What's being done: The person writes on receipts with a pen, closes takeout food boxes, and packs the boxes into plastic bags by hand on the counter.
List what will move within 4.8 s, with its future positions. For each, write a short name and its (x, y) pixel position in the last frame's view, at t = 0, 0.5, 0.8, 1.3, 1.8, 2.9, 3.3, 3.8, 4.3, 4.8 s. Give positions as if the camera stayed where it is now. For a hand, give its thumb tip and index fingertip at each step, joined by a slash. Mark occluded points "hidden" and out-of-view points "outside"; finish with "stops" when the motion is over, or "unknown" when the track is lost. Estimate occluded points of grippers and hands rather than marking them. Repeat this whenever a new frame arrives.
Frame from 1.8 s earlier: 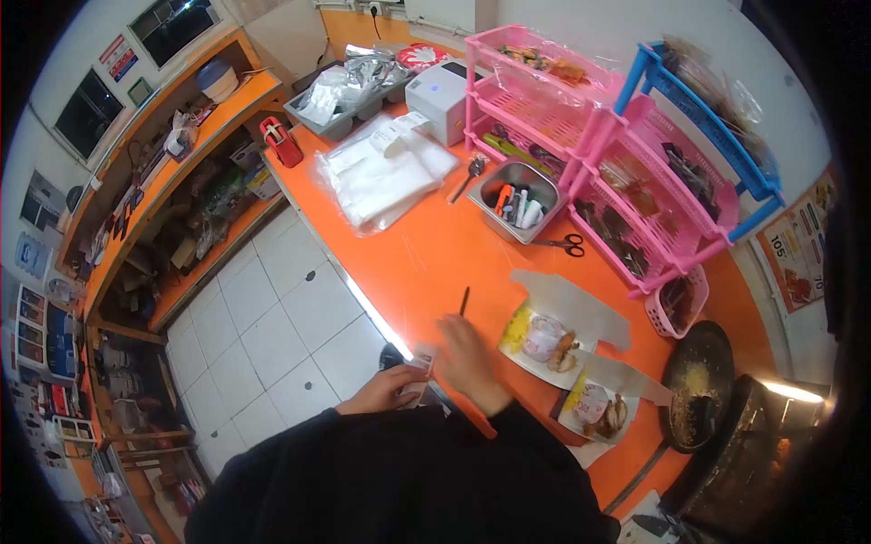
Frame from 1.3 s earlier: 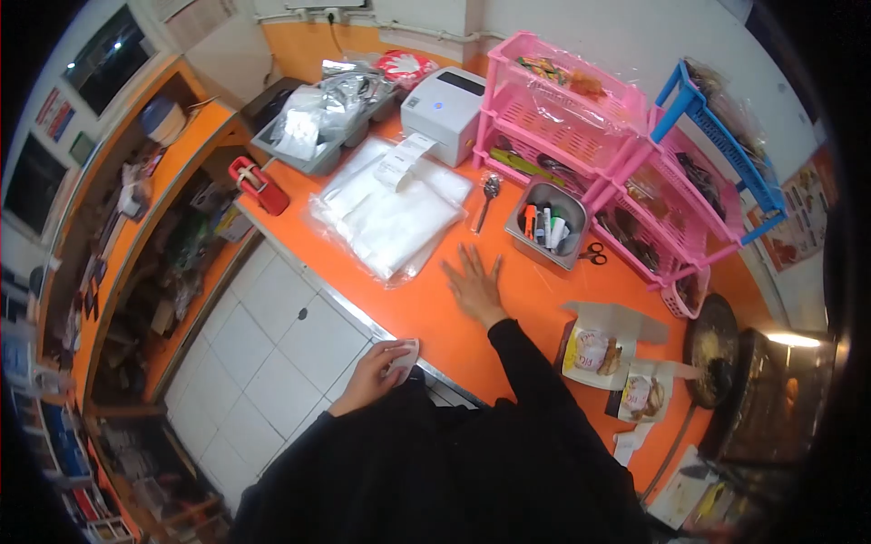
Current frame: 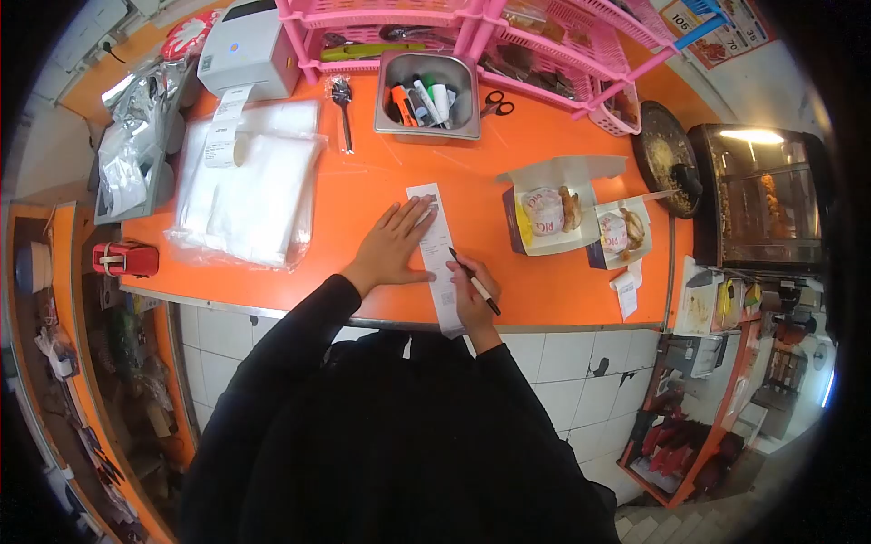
long paper receipt: (438, 258) (439, 261) (438, 253) (437, 247) (437, 247) (401, 238) (383, 246) stops
black and white pen: (474, 282) (464, 280) (466, 283) (456, 276) (451, 279) (423, 230) (436, 249) stops
orange Mang Katsu takeout box: (553, 214) (553, 214) (553, 214) (553, 214) (553, 214) (553, 214) (553, 214) (553, 214) (550, 215) (520, 233)
green sauce packet: hidden hidden hidden hidden hidden hidden hidden (576, 80) (620, 201) (549, 248)
left hand: (433, 272)/(434, 210) (434, 273)/(441, 215) (433, 278)/(443, 220) (434, 275)/(437, 214) (429, 274)/(438, 213) (380, 256)/(435, 204) (396, 250)/(445, 204) (474, 229)/(483, 181) (540, 186)/(550, 160) (501, 204)/(508, 190)
right hand: (459, 267)/(457, 263) (447, 259)/(452, 252) (447, 261)/(449, 255) (440, 253)/(445, 246) (440, 255)/(444, 250) (441, 232)/(426, 220) (562, 107)/(552, 91) (570, 93)/(569, 90) (620, 189)/(622, 175) outside

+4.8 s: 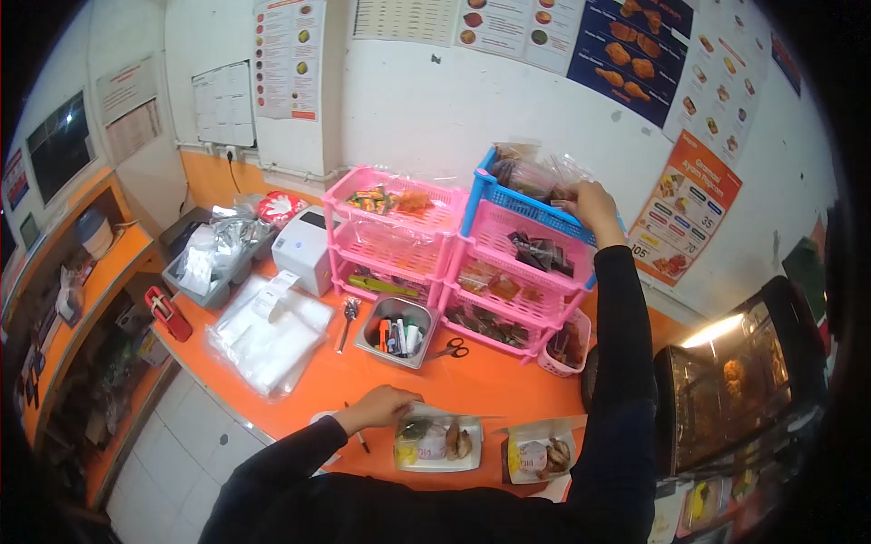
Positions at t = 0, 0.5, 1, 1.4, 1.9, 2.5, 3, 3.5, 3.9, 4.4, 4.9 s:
orange Mang Katsu takeout box: (438, 442) (428, 443) (428, 443) (427, 441) (426, 445) (428, 454) (421, 462) (428, 472) stops
brown sauce packet: hidden (570, 199) (613, 182) (477, 417) (442, 445) (405, 470) (405, 470) hidden hidden hidden hidden
left hand: (410, 409)/(420, 402) (400, 414)/(409, 406) (406, 417)/(410, 407) (408, 406)/(412, 397) (388, 447)/(393, 424) (391, 478)/(378, 435) (376, 448)/(386, 447) (415, 483)/(420, 450) (405, 497)/(422, 459) (406, 494)/(427, 463) (405, 491)/(431, 464)
right hand: (567, 203)/(570, 199) (562, 205)/(569, 200) (633, 173)/(627, 177) (491, 397)/(488, 401) (460, 469)/(467, 443) (475, 465)/(478, 442) (470, 476)/(471, 453) (459, 467)/(463, 457) (454, 456)/(455, 450) (456, 454)/(461, 448) (447, 494)/(435, 463)

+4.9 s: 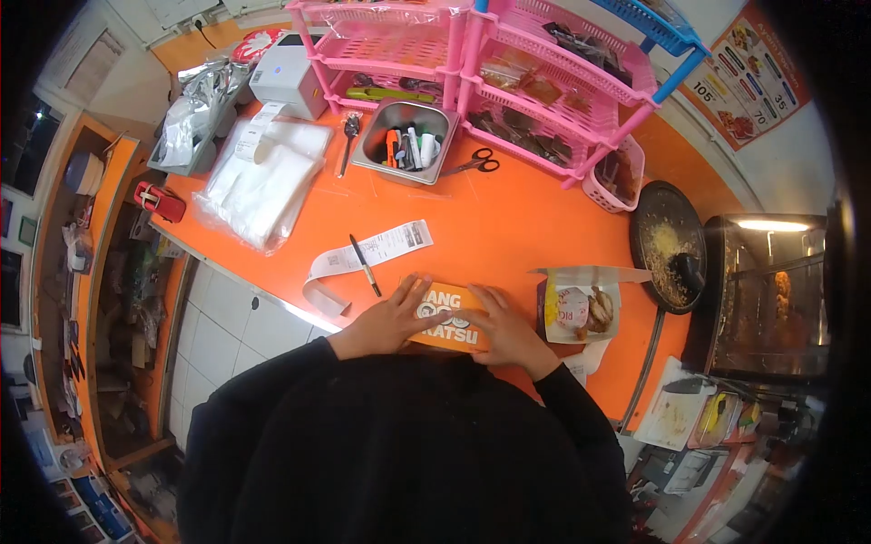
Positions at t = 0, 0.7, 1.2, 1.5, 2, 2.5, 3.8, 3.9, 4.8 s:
strip of printed labels: (256, 132) (256, 132) (256, 132) (256, 132) (256, 132) (265, 130) (234, 166) (234, 166) (242, 161)
left hand: (421, 349)/(451, 314) (377, 303)/(417, 258) unknown
right hand: (471, 353)/(456, 313) (458, 314)/(469, 282) (221, 246)/(216, 233) (222, 222)/(220, 215) (238, 208)/(240, 204) (240, 222)/(245, 211) (248, 163)/(253, 156) (251, 148)/(254, 143) (260, 109)/(263, 104)

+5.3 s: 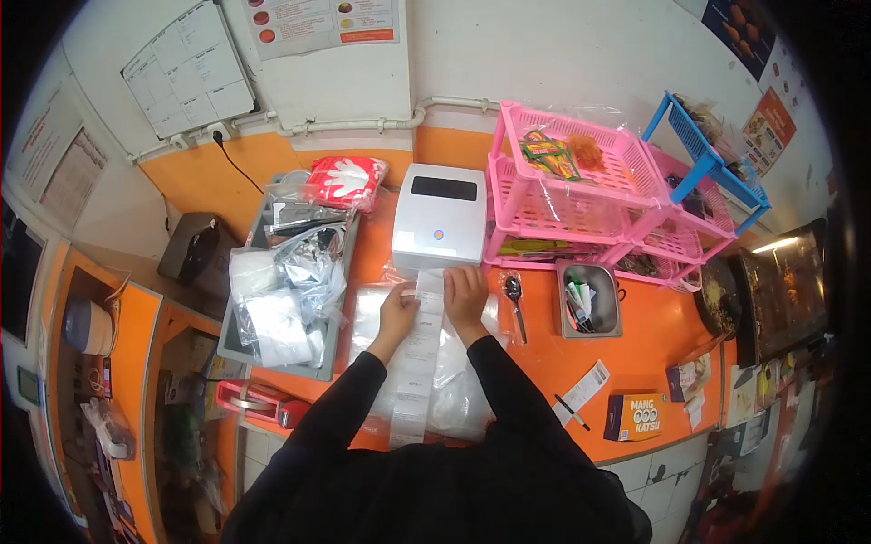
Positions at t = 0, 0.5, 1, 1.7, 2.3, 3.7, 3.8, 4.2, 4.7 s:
strip of printed labels: (418, 354) (419, 352) (419, 352) (419, 352) (396, 355) stops
small white label sticker: (430, 283) (492, 366) (633, 408) (629, 398) hidden (632, 407) stops
clear plastic bag: hidden hidden hidden hidden (461, 386) (462, 385) (466, 408) (441, 492) (433, 457)
left hand: (415, 299)/(411, 291) (478, 373)/(479, 371) (521, 454)/(534, 434) (505, 454)/(513, 434) (436, 421)/(434, 400) (418, 418)/(415, 402) (425, 428)/(414, 414) (365, 511)/(379, 493) (379, 450)/(389, 433)
right hand: (446, 273)/(448, 274) (508, 377)/(525, 362) (635, 407)/(641, 404) (628, 398)/(640, 396) (616, 386)/(626, 379) (551, 339)/(544, 347) (563, 387)/(584, 371) (503, 469)/(513, 463) (496, 436)/(502, 439)

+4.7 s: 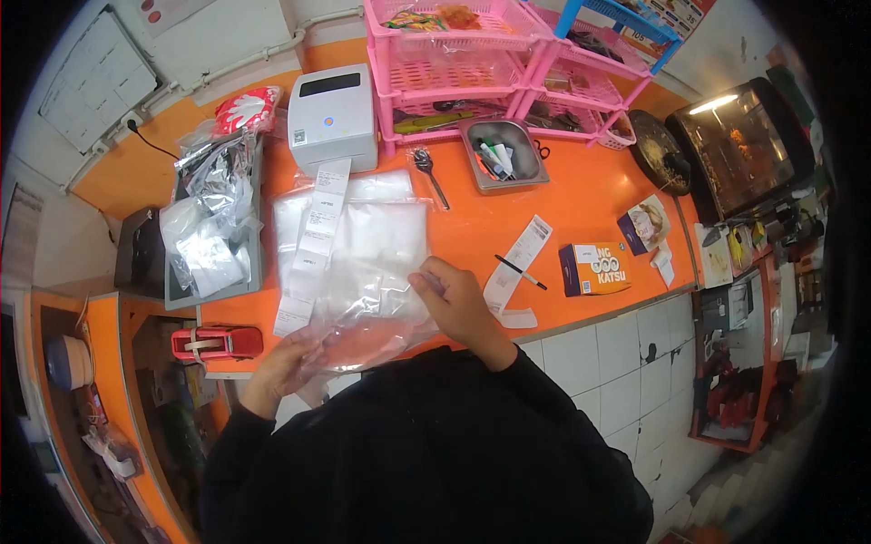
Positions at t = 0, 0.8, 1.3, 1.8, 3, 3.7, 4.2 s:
black and white pen: (520, 272) (505, 286) (516, 286) stops
clear plastic bag: (365, 330) (388, 312) (381, 286) (314, 317) (315, 313) (344, 330) (391, 327)
plastic-wrapped spoon: hidden hidden hidden hidden (210, 201) (357, 372) hidden
left hand: (312, 339)/(322, 322) (332, 324)/(335, 314) (391, 309)/(371, 288) (230, 325)/(217, 313) (282, 326)/(300, 325) (253, 325)/(257, 302) (321, 350)/(322, 343)
right hand: (413, 280)/(425, 286) (508, 291)/(513, 275) (373, 310)/(375, 306) (391, 306)/(387, 297) (208, 183)/(210, 178) (417, 345)/(418, 338) (593, 282)/(579, 225)

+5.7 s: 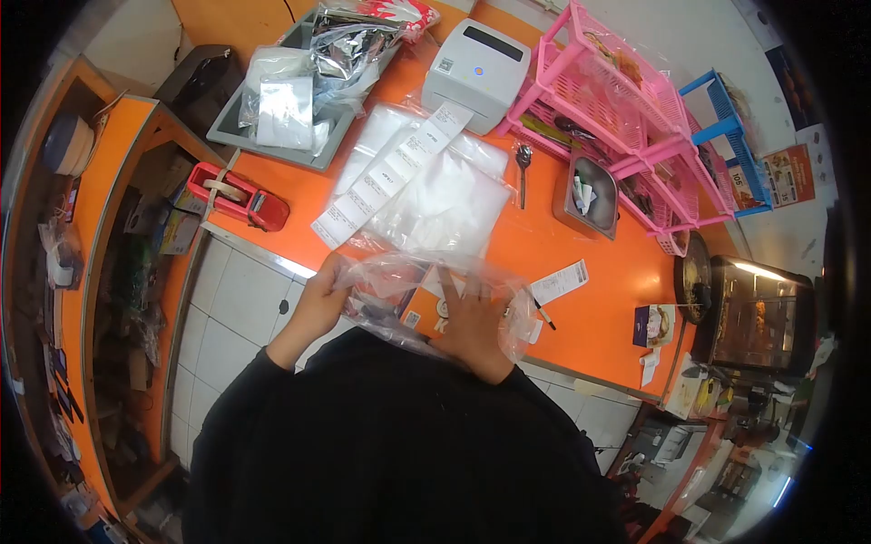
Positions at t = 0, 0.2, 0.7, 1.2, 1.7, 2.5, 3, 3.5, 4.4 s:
long paper receipt: (547, 288) (547, 288) (547, 288) (564, 274) (548, 360) (541, 327) (441, 316) (440, 314) (498, 333)
orange Mang Katsu takeout box: (433, 311) (426, 309) (450, 325) (456, 327) (439, 325) (439, 325) (439, 325) (448, 332) (511, 336)
clear plastic bag: (430, 302) (437, 306) (477, 328) (510, 354) (498, 369) (476, 351) (474, 370) (483, 350) (518, 331)
left hand: (354, 283)/(355, 276) (357, 301)/(359, 294) (365, 290)/(365, 273) (442, 334)/(451, 286) (569, 330)/(578, 327) (407, 302)/(383, 272) (393, 313)/(405, 304) (449, 308)/(457, 307) (489, 382)/(506, 287)
right hand: (428, 333)/(443, 266) (422, 341)/(436, 275) (587, 349)/(577, 301) (577, 259)/(588, 260) (541, 425)/(545, 421) (505, 395)/(524, 383) (450, 327)/(467, 300) (439, 373)/(461, 307) (516, 340)/(521, 311)

